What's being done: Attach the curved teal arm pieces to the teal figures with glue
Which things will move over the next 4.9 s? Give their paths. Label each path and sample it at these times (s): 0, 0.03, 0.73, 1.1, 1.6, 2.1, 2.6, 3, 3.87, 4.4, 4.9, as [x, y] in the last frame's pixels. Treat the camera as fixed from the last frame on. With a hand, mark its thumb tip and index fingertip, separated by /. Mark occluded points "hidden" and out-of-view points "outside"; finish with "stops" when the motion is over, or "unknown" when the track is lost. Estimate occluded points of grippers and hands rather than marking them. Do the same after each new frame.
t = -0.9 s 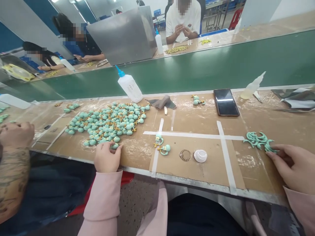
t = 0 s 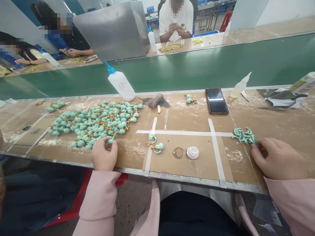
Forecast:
teal figure with yellow base: [110, 141] [110, 141] [118, 143] [135, 143] [168, 169] [166, 177] [145, 181] [143, 174] [139, 171] [140, 170] [144, 169]
curved teal arm piece: [256, 144] [257, 144] [254, 143] [253, 142] [224, 149] [226, 148] [209, 147] [206, 140] [196, 143] [198, 143] [201, 150]
left hand: [115, 141]/[111, 139] [114, 142]/[110, 139] [114, 133]/[125, 140] [137, 143]/[136, 134] [174, 161]/[174, 148] [171, 165]/[176, 153] [167, 171]/[171, 159] [165, 168]/[168, 157] [163, 166]/[166, 156] stops

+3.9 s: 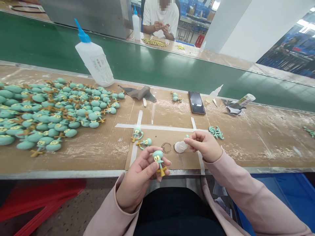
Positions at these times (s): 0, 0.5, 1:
curved teal arm piece: [188, 138] [189, 138] [190, 144]
right hand: [183, 139]/[191, 144] [186, 140]/[192, 144] [191, 147]/[197, 151]

